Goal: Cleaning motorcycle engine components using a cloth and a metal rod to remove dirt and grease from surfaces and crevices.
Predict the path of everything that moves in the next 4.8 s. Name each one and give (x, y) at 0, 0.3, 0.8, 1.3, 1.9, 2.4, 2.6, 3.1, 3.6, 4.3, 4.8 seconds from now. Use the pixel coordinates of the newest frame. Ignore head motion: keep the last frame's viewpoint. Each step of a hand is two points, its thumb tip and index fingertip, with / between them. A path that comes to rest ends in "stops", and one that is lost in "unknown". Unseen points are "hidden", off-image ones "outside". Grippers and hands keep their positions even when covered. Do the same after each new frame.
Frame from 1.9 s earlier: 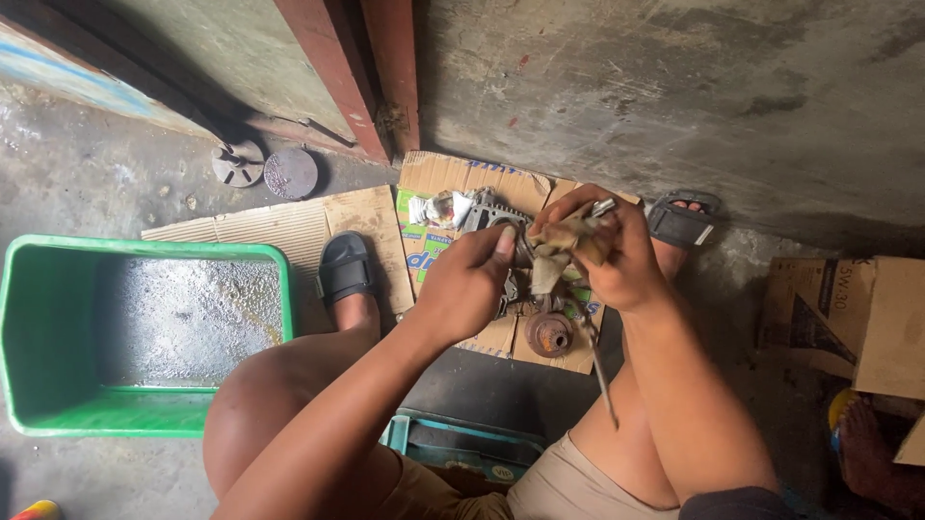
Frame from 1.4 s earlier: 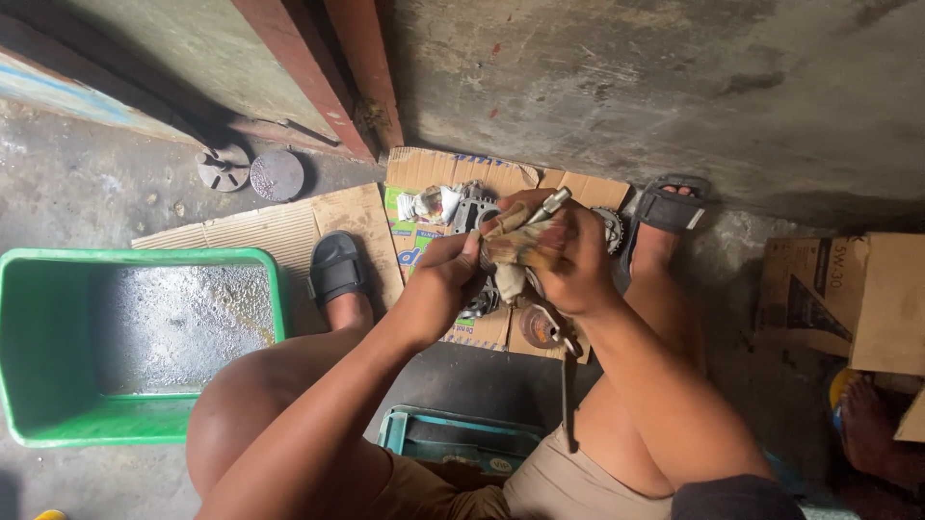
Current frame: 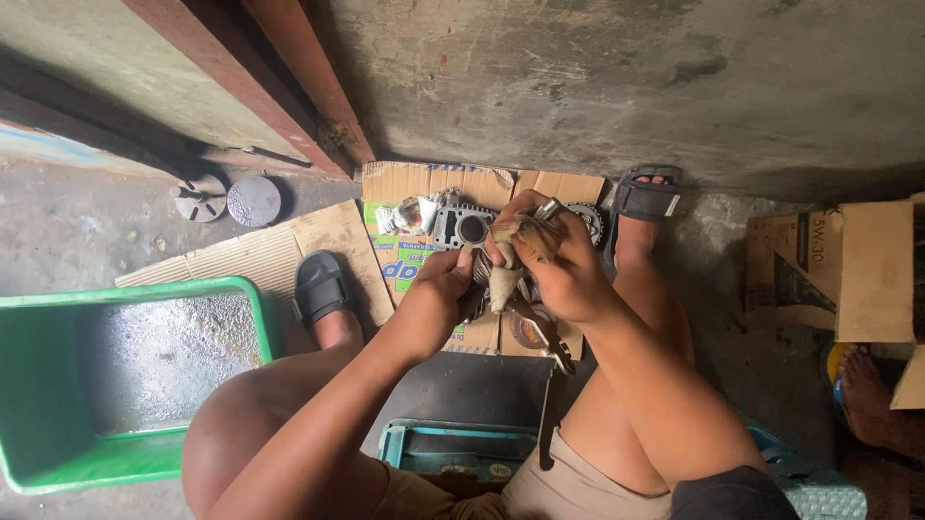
metal gear shift shaft with lever arm: (487, 274) (486, 275) (485, 274) (480, 271) (479, 270) (478, 269) (481, 266) (508, 262) (478, 219) (485, 249) (498, 300)
stained beige cloth: (515, 248) (514, 249) (513, 248) (504, 244) (502, 244) (502, 243) (504, 242) (532, 213) (515, 222) (516, 223) (522, 272)
left hand: (464, 250)/(476, 296) (467, 247)/(479, 293) (466, 248)/(479, 298) (460, 246)/(475, 288) (458, 248)/(476, 284) (459, 247)/(476, 285) (460, 248)/(477, 281) (528, 270)/(497, 229) (471, 216)/(491, 261) (482, 253)/(482, 223) (475, 259)/(496, 308)
right hand: (506, 230)/(491, 228) (507, 231)/(494, 233) (508, 229)/(495, 234) (504, 223)/(491, 228) (501, 220)/(492, 229) (504, 216)/(491, 221) (509, 209)/(496, 212) (546, 181)/(524, 210) (514, 205)/(507, 204) (513, 194)/(508, 195) (484, 288)/(485, 259)

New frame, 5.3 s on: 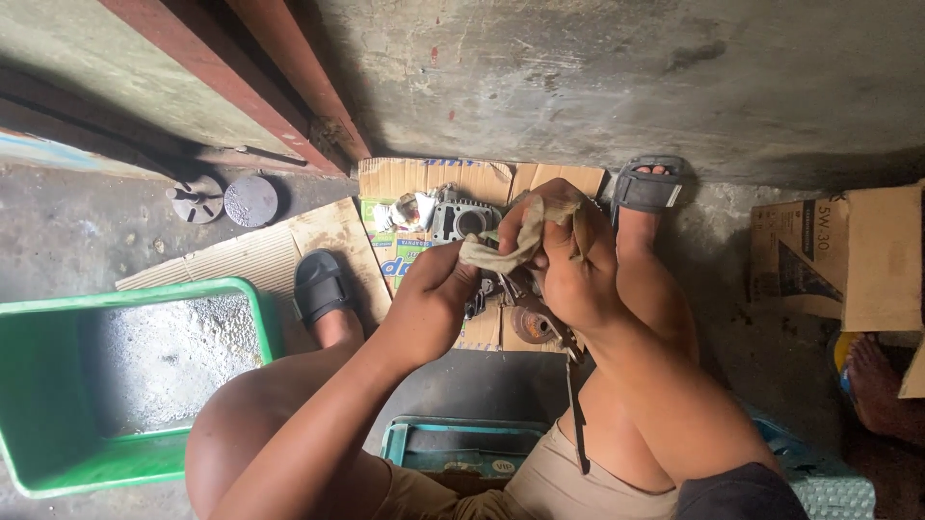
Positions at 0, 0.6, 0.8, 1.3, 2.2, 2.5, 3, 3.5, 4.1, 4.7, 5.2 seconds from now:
metal gear shift shaft with lever arm: (499, 282) (520, 296) (513, 298) (485, 293) (473, 260) (479, 272) (476, 257) (452, 242) (440, 238) (462, 243) (456, 241)
stained beige cloth: (523, 238) (558, 253) (547, 262) (641, 135) (523, 214) (537, 242) (581, 184) (495, 193) (483, 196) (531, 198) (497, 202)
left hand: (467, 242)/(474, 294) (498, 268)/(499, 325) (488, 270)/(486, 328) (460, 271)/(462, 334) (441, 252)/(447, 301) (447, 260)/(450, 315) (457, 259)/(458, 271) (433, 243)/(439, 243) (431, 243)/(431, 238) (443, 244)/(447, 248) (424, 239)/(447, 280)
right hand: (550, 203)/(510, 233) (601, 216)/(564, 205) (632, 254)/(561, 230) (681, 139)/(661, 113) (524, 222)/(523, 186) (538, 217)/(529, 223) (615, 152)/(583, 192) (494, 248)/(457, 232) (472, 249)/(432, 243) (553, 176)/(547, 167) (511, 240)/(494, 221)

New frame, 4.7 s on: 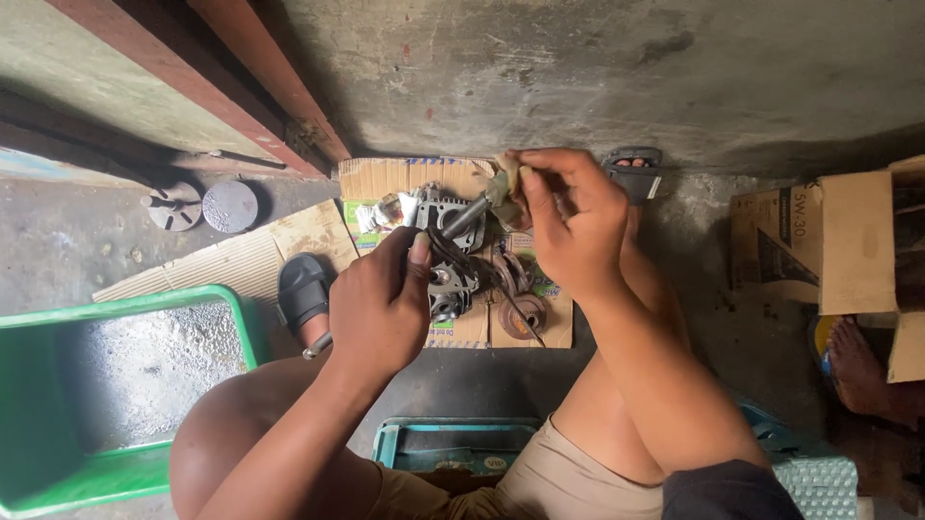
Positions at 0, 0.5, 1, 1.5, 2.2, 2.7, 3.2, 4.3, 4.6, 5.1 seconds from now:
metal gear shift shaft with lever arm: (441, 241) (434, 240) (459, 254) (456, 258) (435, 220) (438, 210) (438, 205) (479, 236) (461, 222) (468, 202)
stained beige cloth: (507, 194) (473, 198) (534, 168) (491, 229) (447, 210) (479, 213) (485, 207) (559, 210) (524, 214) (508, 194)
left hand: (422, 243)/(427, 248) (402, 239)/(427, 279) (429, 247)/(446, 294) (428, 243)/(440, 297) (431, 239)/(421, 213) (437, 225)/(414, 200) (416, 210)/(434, 203) (456, 202)/(469, 245) (418, 192)/(443, 241) (437, 182)/(455, 220)
right hand: (527, 171)/(521, 163) (488, 236)/(471, 218) (550, 159)/(521, 189) (475, 261)/(476, 251) (467, 228)/(456, 238) (488, 213)/(470, 216) (484, 222)/(480, 215) (565, 210)/(554, 196) (528, 252)/(515, 243) (514, 236)/(495, 221)

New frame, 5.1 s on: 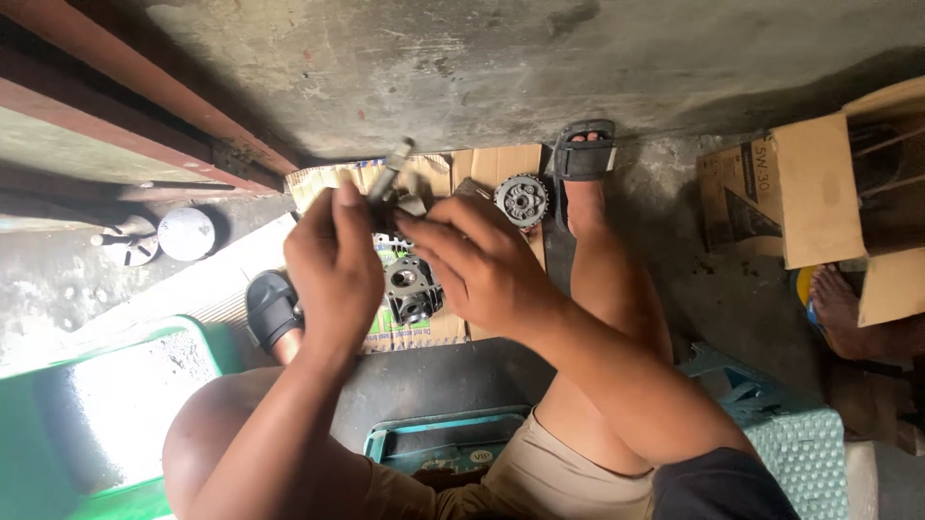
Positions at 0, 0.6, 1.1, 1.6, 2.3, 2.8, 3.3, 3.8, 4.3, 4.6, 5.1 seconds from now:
metal gear shift shaft with lever arm: (379, 211) (375, 214) (369, 199) (387, 209) (377, 214) (371, 215) (307, 211) (358, 254) (268, 311) (301, 295) (278, 266)
stained beige cloth: (410, 199) (411, 210) (436, 180) (420, 202) (418, 228) (415, 230) (402, 268) (356, 265) (278, 296) (336, 258) (293, 252)
left hand: (337, 196)/(373, 231) (318, 194)/(366, 227) (332, 212)/(324, 179) (331, 200)/(378, 219) (329, 205)/(373, 227) (321, 205)/(371, 222) (259, 188)/(304, 204) (342, 258)/(383, 212) (234, 305)/(294, 262) (267, 298)/(319, 268) (295, 263)/(316, 241)
right hand: (425, 241)/(400, 229) (415, 224)/(398, 210) (458, 200)/(451, 166) (420, 211)/(413, 201) (408, 213)/(405, 218) (409, 220)/(402, 217) (405, 284)/(380, 227) (362, 254)/(346, 237) (301, 304)/(273, 285) (342, 270)/(329, 257) (300, 273)/(288, 262)

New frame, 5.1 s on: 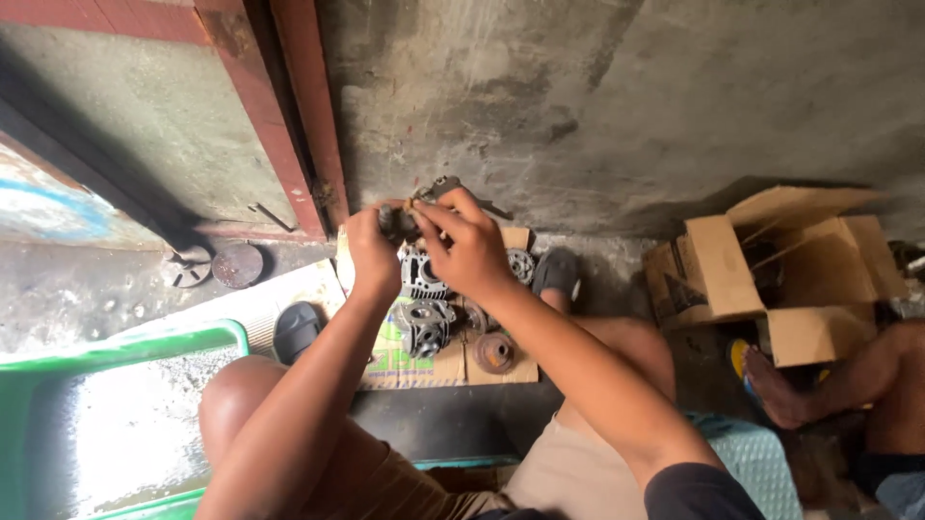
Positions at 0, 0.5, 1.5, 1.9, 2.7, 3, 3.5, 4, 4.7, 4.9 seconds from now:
metal gear shift shaft with lever arm: (397, 221) (432, 210) (389, 229) (371, 225) (370, 241) (376, 241) (390, 235) (401, 234) stops
stained beige cloth: (422, 202) (440, 179) (393, 191) (392, 210) (390, 203) (395, 197) (424, 237) (432, 237) stops
left hand: (412, 218)/(422, 211) (421, 205)/(438, 201) (340, 209)/(392, 200) (317, 208)/(374, 206) (316, 222)/(388, 224) (320, 214)/(389, 216) (367, 212)/(386, 199) (377, 198)/(400, 199) (369, 194)/(395, 197) (383, 194)/(402, 195)
right hand: (421, 217)/(417, 208) (453, 183)/(444, 173) (413, 204)/(403, 185) (399, 220)/(396, 222) (404, 210)/(388, 214) (403, 203)/(391, 204) (412, 227)/(410, 234) (428, 228)/(419, 236) (427, 233)/(412, 233) (422, 236)/(417, 237)

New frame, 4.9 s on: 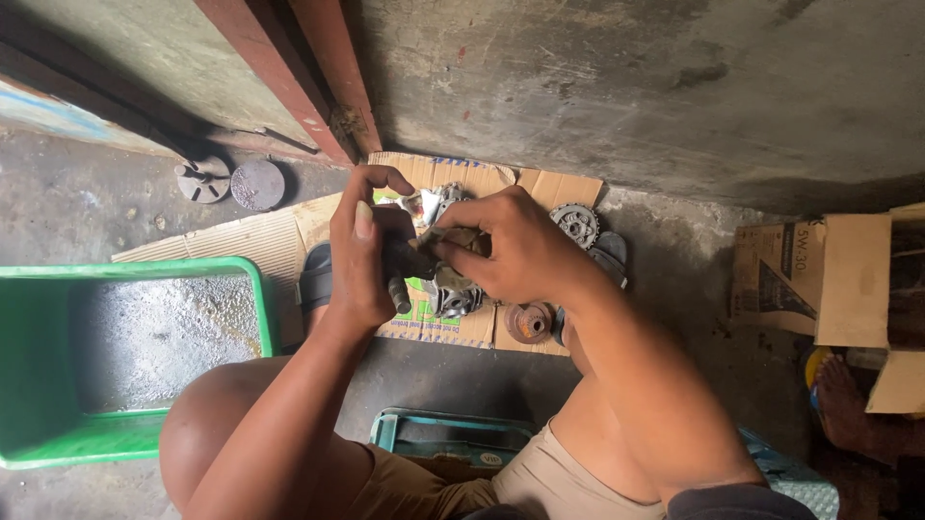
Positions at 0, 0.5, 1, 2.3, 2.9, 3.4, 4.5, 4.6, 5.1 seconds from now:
metal gear shift shaft with lever arm: (403, 257) (384, 256) (399, 235) (419, 236) (373, 227) (395, 217) (453, 174) (444, 175) (437, 155)
stained beige cloth: (451, 241) (493, 176) (456, 187) (485, 177) (564, 146) (426, 177) (490, 147) (466, 149) (451, 175)
left hand: (366, 220)/(411, 191) (342, 206)/(385, 189) (362, 207)/(413, 201) (406, 235)/(382, 207) (243, 181)/(378, 164) (297, 170)/(411, 152) (468, 187)/(475, 156) (440, 170)/(454, 136) (419, 172)/(445, 161)
right hand: (435, 247)/(429, 248) (490, 143)/(475, 153) (454, 187)/(457, 177) (501, 161)/(498, 167) (586, 117)/(589, 104) (439, 217)/(435, 146) (510, 135)/(494, 124) (506, 143)/(486, 128) (476, 168)/(474, 137)

